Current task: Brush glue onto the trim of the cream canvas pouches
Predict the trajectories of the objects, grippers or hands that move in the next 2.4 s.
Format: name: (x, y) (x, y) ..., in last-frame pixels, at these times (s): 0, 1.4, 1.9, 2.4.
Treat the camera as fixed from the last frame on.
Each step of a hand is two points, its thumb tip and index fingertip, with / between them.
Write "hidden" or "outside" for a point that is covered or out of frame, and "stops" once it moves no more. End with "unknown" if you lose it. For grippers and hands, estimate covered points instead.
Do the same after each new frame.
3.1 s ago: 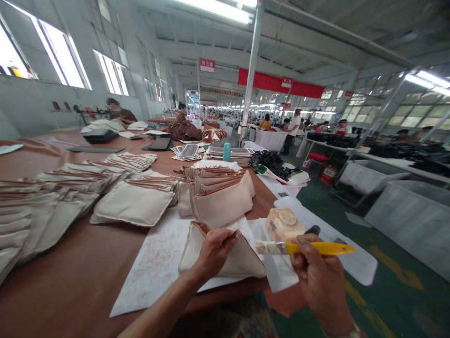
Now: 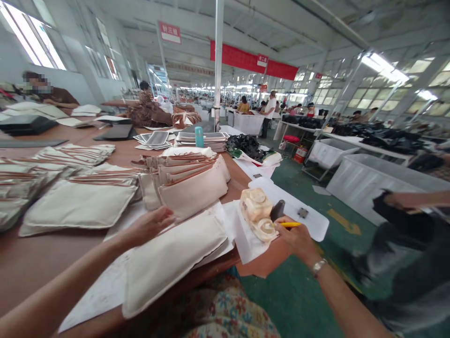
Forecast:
yellow-handled glue brush: (287, 224) (311, 243) (273, 233) (254, 224)
cream canvas pouch with brown trim: (174, 257) (177, 260) (181, 262) (196, 280)
left hand: (177, 218)/(175, 217) (206, 234)/(197, 234) (201, 230)/(199, 228) (211, 243)/(210, 240)
right hand: (273, 224)/(272, 227) (300, 235)/(300, 236) (268, 227)/(269, 231) (242, 219)/(244, 222)

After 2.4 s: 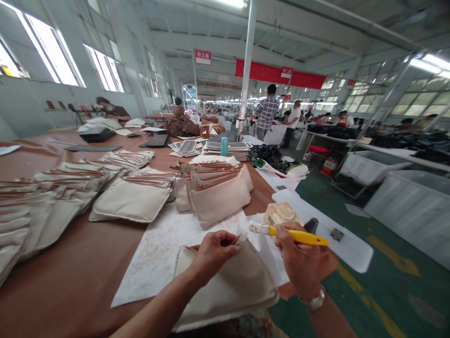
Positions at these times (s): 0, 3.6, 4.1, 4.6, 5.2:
yellow-handled glue brush: (288, 235) hidden (348, 245) (329, 256) (348, 267)
cream canvas pouch with brown trim: (226, 282) (105, 222) stops
cream canvas pouch with brown trim: (221, 199) (223, 197) (249, 240) (249, 276) (235, 241)
left hand: (241, 247)/(240, 245) (241, 187)/(242, 187) (257, 226)/(259, 230) (258, 247)/(257, 253) (266, 271)/(251, 269)

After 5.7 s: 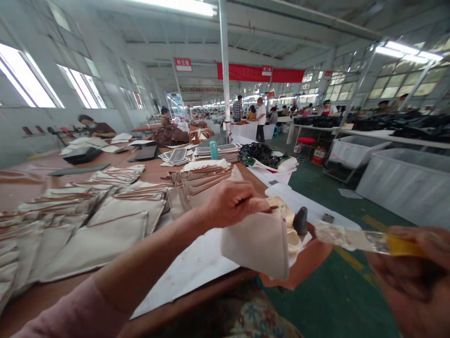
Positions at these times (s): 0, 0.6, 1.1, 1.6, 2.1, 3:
yellow-handled glue brush: (390, 244) (333, 250) (299, 250) (295, 259) (280, 237) (292, 234)
cream canvas pouch with brown trim: (255, 239) (187, 283) (194, 290) (195, 289) (204, 294) (211, 301)
left hand: (264, 207)/(250, 212) (205, 234)/(198, 237) (204, 249)/(200, 246) (208, 246)/(205, 244) (223, 261)/(224, 256) (241, 277)/(240, 273)
right hand: (398, 236)/(395, 243) (326, 241)/(331, 250) (293, 243)/(297, 249) (290, 250)/(290, 255) (274, 229)/(276, 239) (286, 226)/(287, 235)

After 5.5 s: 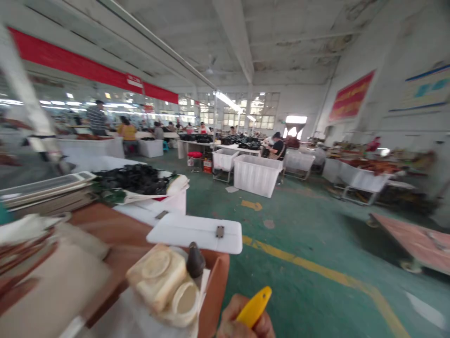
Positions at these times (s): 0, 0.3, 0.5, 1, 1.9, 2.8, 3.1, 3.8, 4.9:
yellow-handled glue brush: hidden (239, 329) outside outside hidden outside outside outside outside

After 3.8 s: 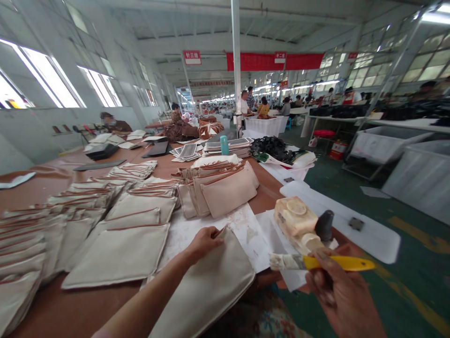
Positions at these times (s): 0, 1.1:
yellow-handled glue brush: (321, 263) (341, 251)
cream canvas pouch with brown trim: (207, 286) (250, 312)
left hand: (223, 242)/(220, 242) (257, 268)/(253, 279)
right hand: (316, 255)/(321, 268) (331, 237)/(326, 246)

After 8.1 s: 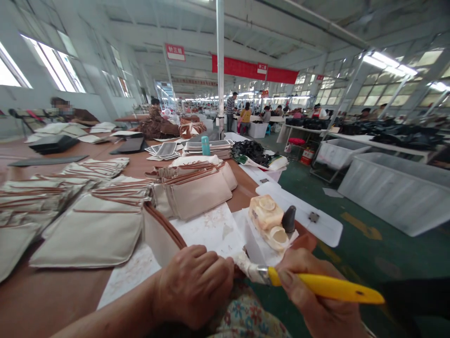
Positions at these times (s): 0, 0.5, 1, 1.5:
yellow-handled glue brush: (306, 283) (309, 231) (296, 234) (309, 250)
cream canvas pouch with brown trim: (176, 246) (182, 260) (186, 269) (194, 274)
right hand: (288, 271)/(285, 287) (299, 225)/(298, 229) (288, 233)/(286, 236) (301, 244)/(300, 245)

